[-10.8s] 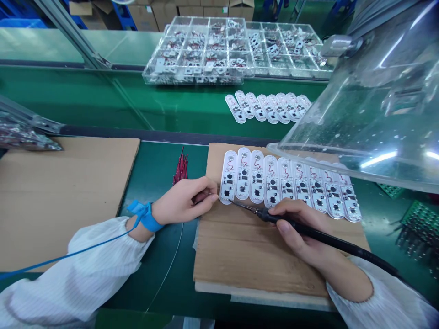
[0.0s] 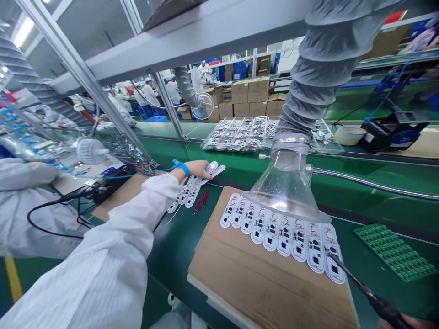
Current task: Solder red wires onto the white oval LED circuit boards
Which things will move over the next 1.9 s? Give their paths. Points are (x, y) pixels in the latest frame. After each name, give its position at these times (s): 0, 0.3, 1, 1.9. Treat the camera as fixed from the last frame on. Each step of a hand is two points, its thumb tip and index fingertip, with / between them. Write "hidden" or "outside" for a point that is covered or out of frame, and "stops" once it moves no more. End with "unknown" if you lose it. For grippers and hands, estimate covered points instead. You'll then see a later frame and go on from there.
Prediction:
thin solder wire: (174, 215) (175, 229) (179, 268) (195, 269)
brown cardboard work sheet: (271, 267) (271, 267) (260, 256) (269, 241)
row of white oval LED boards: (278, 230) (278, 230) (273, 230) (284, 216)
bunch of white oval LED boards: (194, 186) (196, 196) stops
left hand: (212, 179)/(208, 172) (209, 197)/(202, 192) (204, 229)/(203, 229) (228, 213)/(219, 219)

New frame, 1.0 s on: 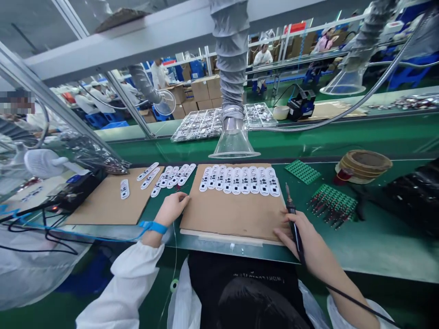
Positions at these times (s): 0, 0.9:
black soldering iron: (293, 222) (306, 205)
thin solder wire: (175, 236) (188, 228)
brown cardboard work sheet: (235, 203) (238, 190)
row of white oval LED boards: (239, 180) (243, 168)
left hand: (189, 197)/(188, 199) (204, 176)/(199, 186)
right hand: (278, 227)/(282, 221) (288, 201)/(291, 195)

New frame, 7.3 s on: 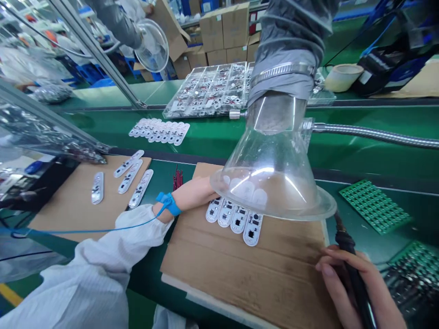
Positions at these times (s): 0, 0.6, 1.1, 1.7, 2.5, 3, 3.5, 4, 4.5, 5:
black soldering iron: (353, 269) (341, 261) (324, 246) (328, 259) (309, 269) (314, 264) (318, 259) (322, 254) (336, 250) (318, 247)
thin solder wire: hidden hidden (124, 250) (123, 254) (136, 246) (145, 240) (124, 238) hidden hidden hidden
pair of white oval LED boards: (221, 207) (239, 210) stops
white oval LED board: (141, 188) (141, 188) (142, 183) (147, 183) (216, 208) (220, 204) (220, 204) (224, 215) (224, 216) (222, 210)
white oval LED board: (130, 175) (130, 175) (130, 175) (130, 175) (130, 175) (130, 175) (146, 173) (215, 208) stops
left hand: (224, 192)/(228, 191) (185, 191)/(186, 188) (146, 190)/(138, 190) (147, 189)/(142, 188) (217, 207)/(213, 203) (173, 181)/(174, 178) (153, 179)/(146, 183) (214, 208)/(206, 210) (223, 211)/(215, 210) (224, 223)/(220, 207)
right hand: (323, 265)/(327, 256) (308, 256)/(312, 239) (291, 241)/(295, 234) (297, 246)/(302, 232) (283, 253)/(281, 238) unknown

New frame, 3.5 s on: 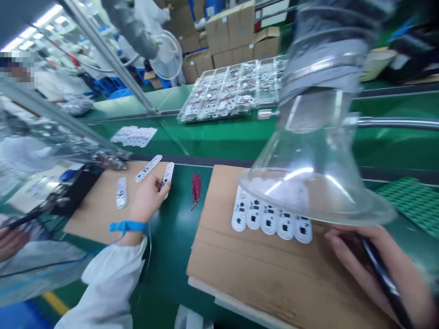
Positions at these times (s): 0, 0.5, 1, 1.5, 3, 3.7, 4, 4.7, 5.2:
black soldering iron: (364, 268) (369, 263) (387, 259) (362, 255) outside outside outside outside outside
thin solder wire: (150, 242) hidden hidden hidden (317, 308) hidden hidden hidden hidden
white oval LED board: (240, 207) (247, 218) (247, 220) (245, 214) (245, 215) (245, 215) (245, 215) hidden hidden
white oval LED board: (167, 178) (239, 212) (239, 215) (236, 213) (233, 214) (233, 214) (233, 214) hidden hidden
left hand: (173, 183)/(166, 188) (236, 211)/(228, 214) (245, 215)/(236, 214) (248, 227)/(242, 210) (384, 251)/(364, 255) (258, 201)/(259, 200) (249, 198)/(249, 198) (256, 206)/(248, 212) (258, 210)/(248, 213)

